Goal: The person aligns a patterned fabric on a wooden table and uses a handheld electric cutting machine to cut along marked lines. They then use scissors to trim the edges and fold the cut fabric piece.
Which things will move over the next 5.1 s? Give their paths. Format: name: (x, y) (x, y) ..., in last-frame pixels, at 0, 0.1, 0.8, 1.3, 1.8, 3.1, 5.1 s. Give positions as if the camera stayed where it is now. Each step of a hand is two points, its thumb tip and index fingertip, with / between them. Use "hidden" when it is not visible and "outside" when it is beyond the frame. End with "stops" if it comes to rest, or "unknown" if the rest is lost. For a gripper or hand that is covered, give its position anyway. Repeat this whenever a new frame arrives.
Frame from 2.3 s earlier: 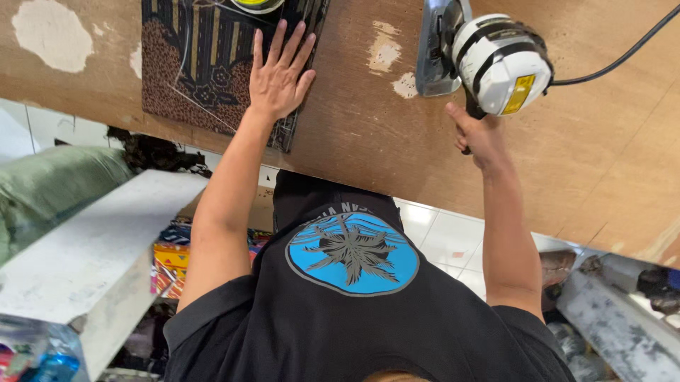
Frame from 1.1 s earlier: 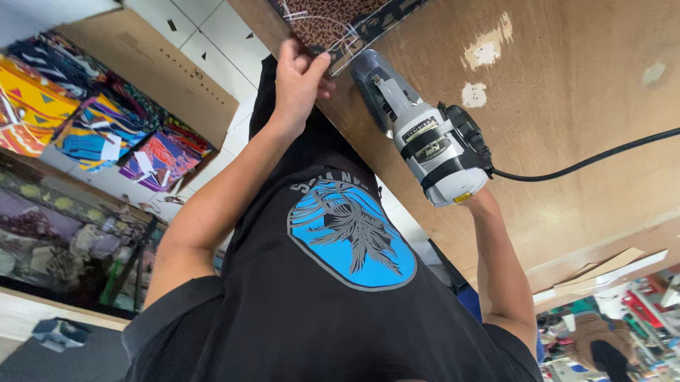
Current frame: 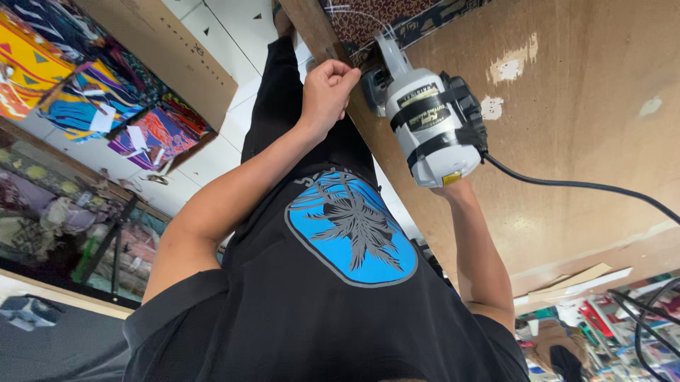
white electric fabric cutting machine: (425, 119) (425, 123) (369, 149) (371, 129) (404, 118) (438, 110) (321, 106)
left hand: (355, 72)/(352, 80) (346, 69)/(344, 74) outside (472, 2)/(495, 9) outside outside unknown
right hand: (429, 159)/(427, 147) (428, 165)/(428, 152) (358, 171)/(364, 164) (347, 141)/(356, 136) (377, 115)/(387, 111) (409, 100)/(418, 97) (301, 117)/(309, 113)

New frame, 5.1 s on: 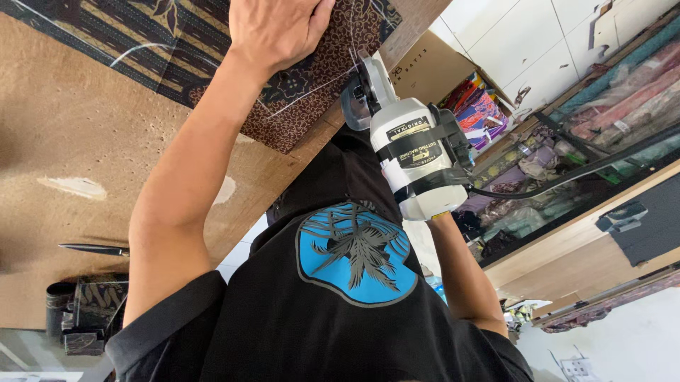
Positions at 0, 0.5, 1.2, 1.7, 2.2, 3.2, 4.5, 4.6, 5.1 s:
white electric fabric cutting machine: (409, 146) (403, 138) (390, 129) (386, 118) (386, 108) (393, 104) (463, 55) (466, 44) (478, 32)
right hand: (405, 181)/(411, 161) (373, 173)/(381, 165) (342, 155)/(353, 177) (322, 147)/(337, 177) (313, 143)/(322, 160) (318, 139)/(322, 143) (533, 101)/(510, 72) (533, 94)/(510, 66) (540, 82)/(518, 63)

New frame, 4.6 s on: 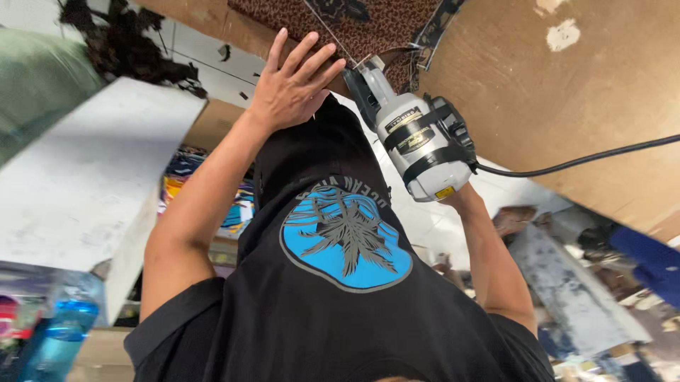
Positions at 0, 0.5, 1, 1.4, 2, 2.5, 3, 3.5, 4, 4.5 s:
white electric fabric cutting machine: (416, 136) (429, 136) (427, 129) (426, 120) (420, 104) (406, 82) (349, 48) (429, 186) (539, 135) (516, 127)
brown speckled fabric offcut: hidden hidden hidden hidden hidden (296, 26) (226, 27) (195, 8) (200, 85) (30, 155)
left hand: (326, 91)/(341, 63) (327, 81)/(344, 58) (291, 49)/(298, 21) (266, 7)/(251, 1) (271, 20)/(264, 24) (283, 29)/(275, 33) (193, 5)/outside (244, 30)/outside (200, 79)/(192, 77) (5, 174)/outside
right hand: (419, 187)/(425, 165) (428, 183)/(433, 166) (424, 178)/(431, 154) (421, 170)/(425, 149) (433, 141)/(415, 127) (392, 138)/(390, 115) (351, 121)/(350, 97) (434, 219)/(442, 214) (486, 163)/(492, 173) (492, 129)/(479, 149)

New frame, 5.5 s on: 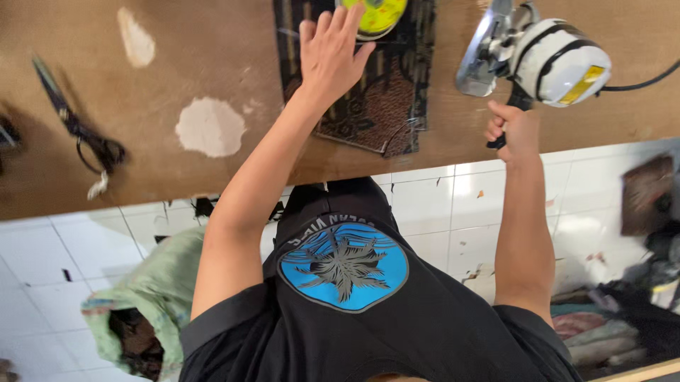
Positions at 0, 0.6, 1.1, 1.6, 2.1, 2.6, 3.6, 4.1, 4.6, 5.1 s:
white electric fabric cutting machine: (537, 58) (555, 86) (555, 124) (522, 191) (468, 238) (418, 220) (431, 182) (444, 166) (456, 147) (471, 122)
dark patterned fabric stack: (356, 69) (356, 69) (356, 69) (356, 69) (356, 69) (462, 107) (500, 77) stops
round weight with yellow label: (372, 11) (405, 33) (541, 36) stops
left hand: (366, 43)/(355, 8) (425, 23)/(413, 25) (372, 95)/(365, 81) (350, 108)/(342, 98) (395, 101)/(381, 93) (406, 108)/(401, 110) (401, 107)/(392, 117) (405, 82)/(407, 57) (400, 83)/(407, 52) (399, 81)/(414, 45)
right hand: (494, 104)/(502, 116) (505, 123)/(514, 129) (512, 155)/(521, 161) (485, 210)/(489, 221) (433, 250)/(437, 260) (402, 248)/(405, 246) (403, 199)/(405, 199) (414, 180)/(418, 195) (421, 164)/(426, 181) (439, 145)/(444, 147)

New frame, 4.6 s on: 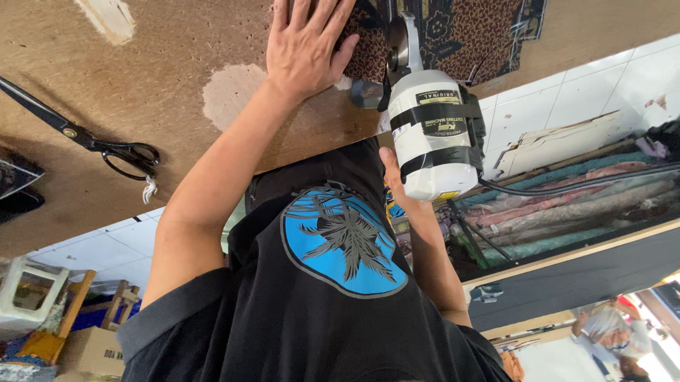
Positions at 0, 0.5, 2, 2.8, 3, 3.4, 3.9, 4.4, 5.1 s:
white electric fabric cutting machine: (428, 121) (448, 85) (495, 35) (520, 7) (518, 0) outside outside outside outside
dark striped fabric offcut: hidden hidden (360, 16) (360, 16) (360, 16) (360, 16) (351, 17) (217, 183) hidden
left hand: (347, 39)/outside (344, 38)/outside (361, 43)/outside (361, 46)/outside (362, 47)/outside (374, 58)/(381, 6) (372, 68)/(370, 40) (214, 194)/(207, 186) (271, 130)/(270, 117)
right hand: (383, 148)/(391, 169) (405, 123)/(414, 121) (471, 82)/(479, 50) (509, 35)/outside (513, 29)/outside (493, 13)/outside outside (418, 6)/outside outside

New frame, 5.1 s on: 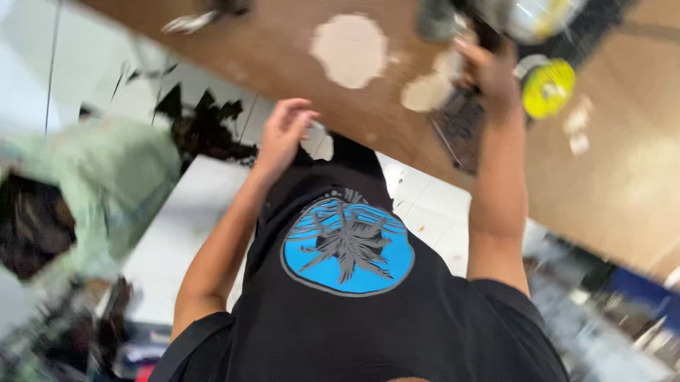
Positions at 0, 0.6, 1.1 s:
white electric fabric cutting machine: (505, 16) outside outside
dark patterned fabric stack: (510, 80) (531, 96) (549, 69)
left hand: (303, 119)/(305, 108) (448, 116)/(437, 115) (431, 129)/(420, 130)
right hand: (463, 50)/(473, 59) (447, 27)/outside (465, 55)/(496, 7)

